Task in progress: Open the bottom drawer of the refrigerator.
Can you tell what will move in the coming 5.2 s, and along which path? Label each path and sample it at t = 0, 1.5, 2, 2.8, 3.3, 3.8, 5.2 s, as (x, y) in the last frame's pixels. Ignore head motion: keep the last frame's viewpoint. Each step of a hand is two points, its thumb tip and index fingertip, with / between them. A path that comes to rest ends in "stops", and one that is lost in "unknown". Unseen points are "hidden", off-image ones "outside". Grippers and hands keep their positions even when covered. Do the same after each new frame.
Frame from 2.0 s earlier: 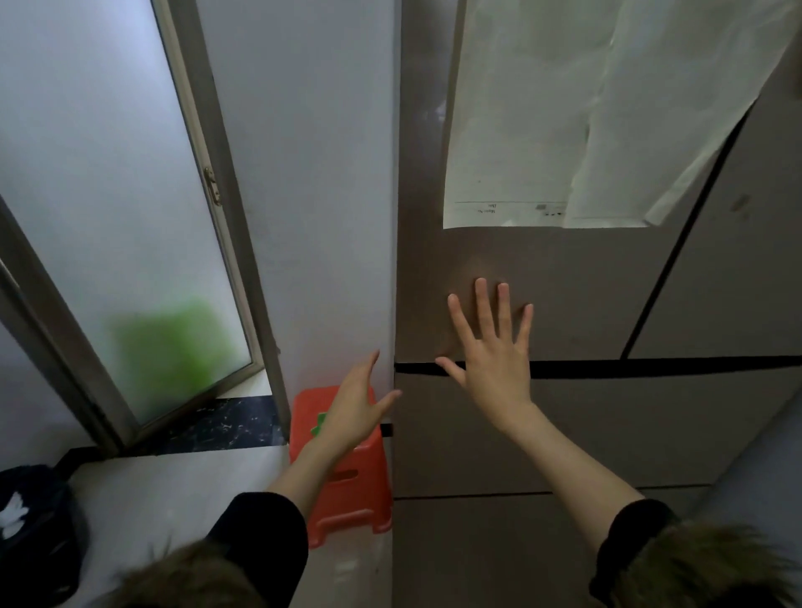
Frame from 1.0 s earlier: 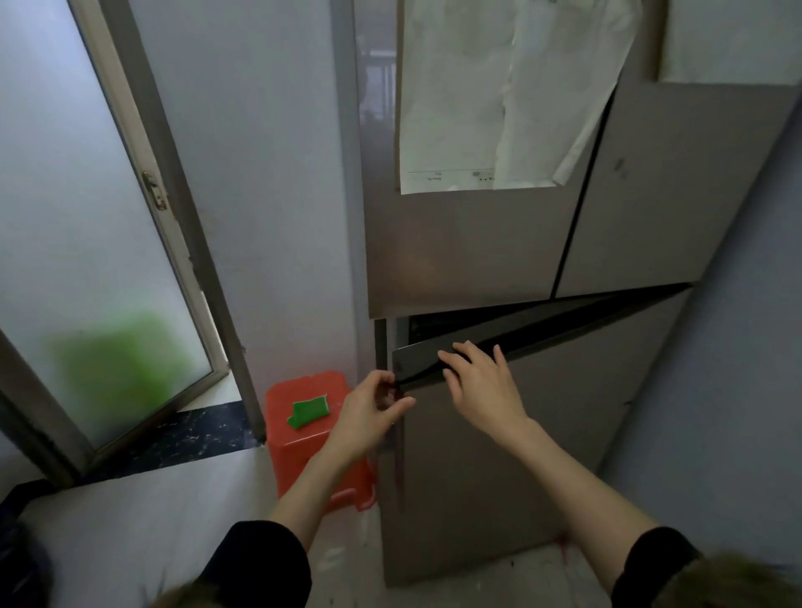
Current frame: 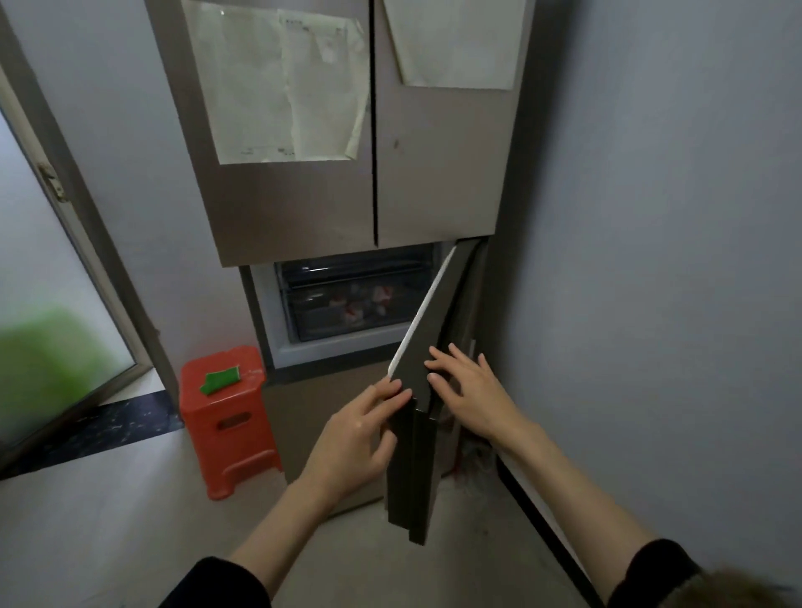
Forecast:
brown fridge compartment door: (432, 370) (596, 361) (543, 345) stops
clear plastic fridge drawer: (357, 307) (357, 307) (357, 307) (357, 307) (366, 307) (369, 304) (382, 323)
left hand: (391, 425)/(409, 386) (483, 393)/(481, 359) (348, 348)/(345, 325) (303, 316)/(319, 312) (300, 302)/(318, 296) (300, 305)/(320, 294) (310, 336)/(340, 333)
right hand: (429, 372)/(421, 357) (532, 380)/(536, 338) (400, 340)/(402, 313) (424, 294)/(406, 299) (425, 283)/(404, 278) (429, 275)/(408, 281) (446, 305)/(432, 312)

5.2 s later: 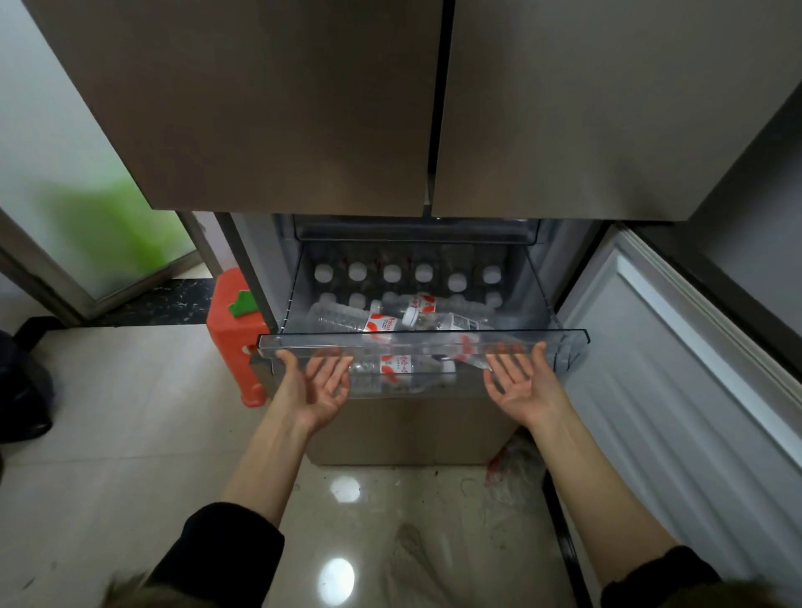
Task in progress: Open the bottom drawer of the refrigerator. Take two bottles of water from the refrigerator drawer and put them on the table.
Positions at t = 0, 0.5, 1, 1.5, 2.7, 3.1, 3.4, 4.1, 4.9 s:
water bottle with red label: (355, 321) (355, 321) (355, 321) (370, 324) (362, 297) (339, 287) (337, 295) (328, 266) outside
water bottle with red label: (454, 333) (454, 333) (454, 333) (451, 326) (453, 301) (454, 296) (454, 297) (436, 257) outside
left hand: (286, 344)/(336, 348) (298, 353)/(335, 358) (348, 283)/(361, 282) (383, 331)/(398, 314) (366, 314)/(366, 277) (359, 293)/(346, 258) (361, 296)/(352, 267) (355, 255)/(333, 225) outside
right hand: (532, 337)/(504, 343) (517, 351)/(499, 358) (469, 282)/(458, 282) (441, 340)/(435, 310) (452, 321)/(453, 279) (441, 311)/(446, 269) (428, 302)/(440, 279) (411, 258)/(422, 235) outside

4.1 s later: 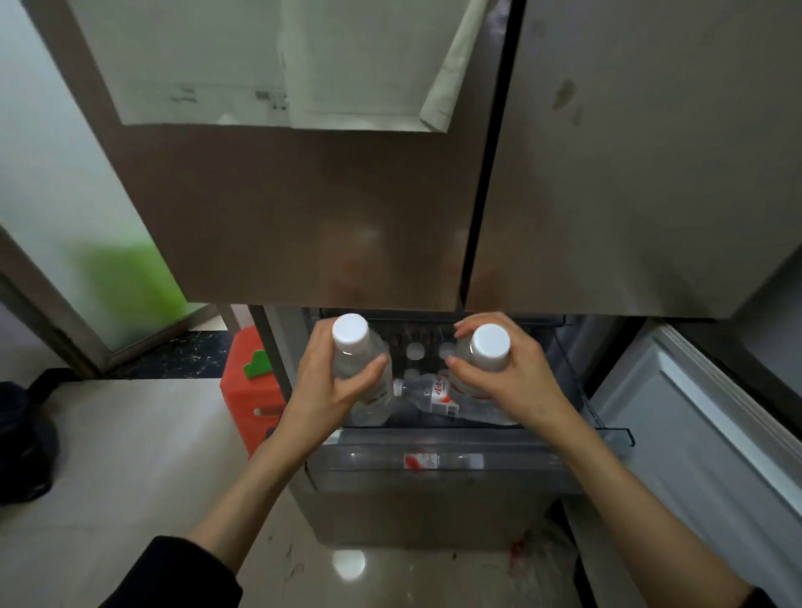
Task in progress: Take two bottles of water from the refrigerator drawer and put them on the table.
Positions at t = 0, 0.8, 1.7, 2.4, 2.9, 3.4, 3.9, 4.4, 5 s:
left hand: (391, 359)/(367, 325) outside unknown
right hand: (447, 360)/(459, 337) outside unknown

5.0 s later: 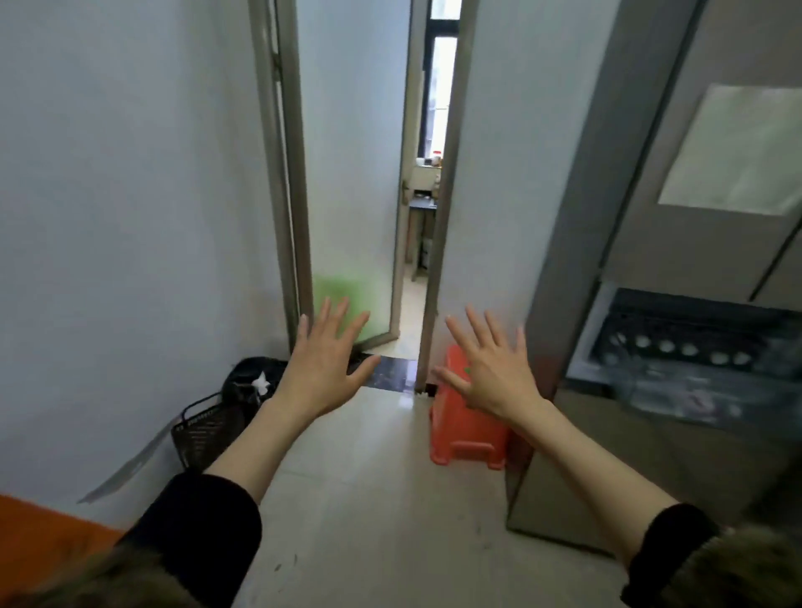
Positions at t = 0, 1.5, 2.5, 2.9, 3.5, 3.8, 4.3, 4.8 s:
water bottle with red label: hidden (715, 388) (687, 399) (684, 395) (682, 394) (684, 379) (697, 349) (693, 338)
water bottle with red label: hidden (727, 358) (700, 377) (697, 378) (698, 378) (698, 376) (721, 372) (728, 358)
left hand: (380, 352)/(365, 307) (695, 356)/(690, 355) (710, 398)/(704, 404) (700, 391)/(705, 395) (709, 392)/(705, 397) (710, 377)/(703, 377) (705, 351)/(700, 343) (691, 341)/(683, 330)
right hand: (432, 361)/(447, 310) (744, 355)/(736, 347) (708, 378)/(697, 368) (704, 382)/(693, 368) (704, 383)/(696, 372) (695, 377)/(689, 370) (725, 380)/(721, 366) (734, 367)/(725, 347)

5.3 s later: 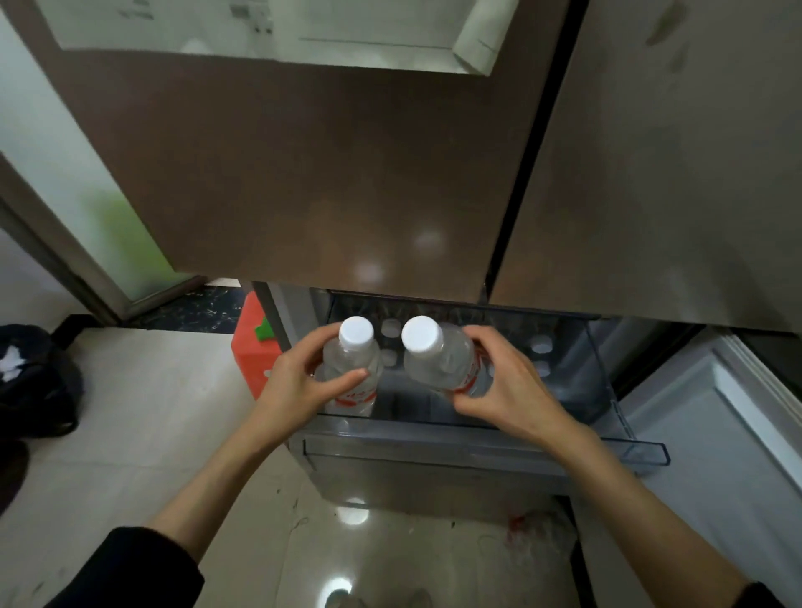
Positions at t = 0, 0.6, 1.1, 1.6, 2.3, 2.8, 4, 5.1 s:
water bottle with red label: (447, 360) outside hidden hidden hidden hidden hidden hidden
left hand: (366, 374)/(357, 323) outside unknown
right hand: (444, 397)/(447, 336) (35, 427)/(41, 346) outside unknown

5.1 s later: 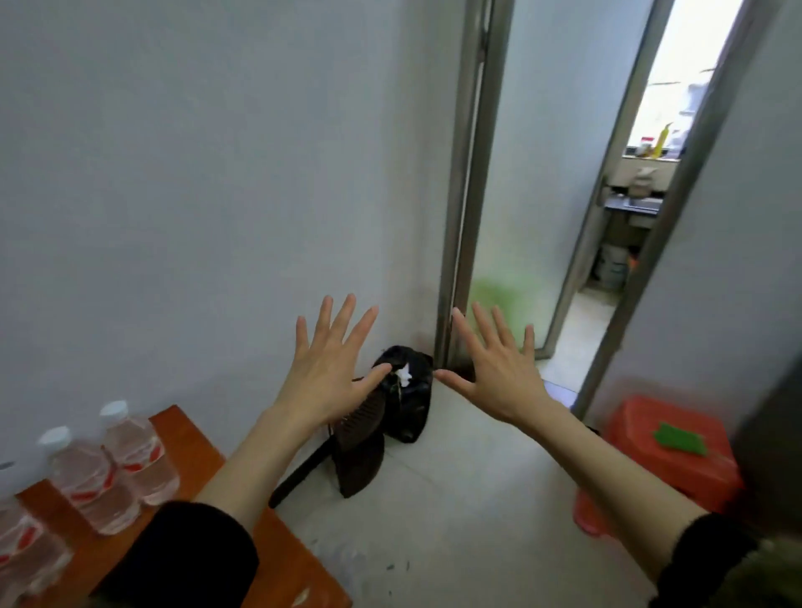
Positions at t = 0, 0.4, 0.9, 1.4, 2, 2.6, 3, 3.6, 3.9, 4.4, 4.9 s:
left hand: (390, 365)/(372, 303) (687, 492)/(647, 397) outside outside outside outside outside outside outside outside outside
right hand: (435, 367)/(456, 304) (783, 507)/outside outside outside outside outside outside outside outside outside outside

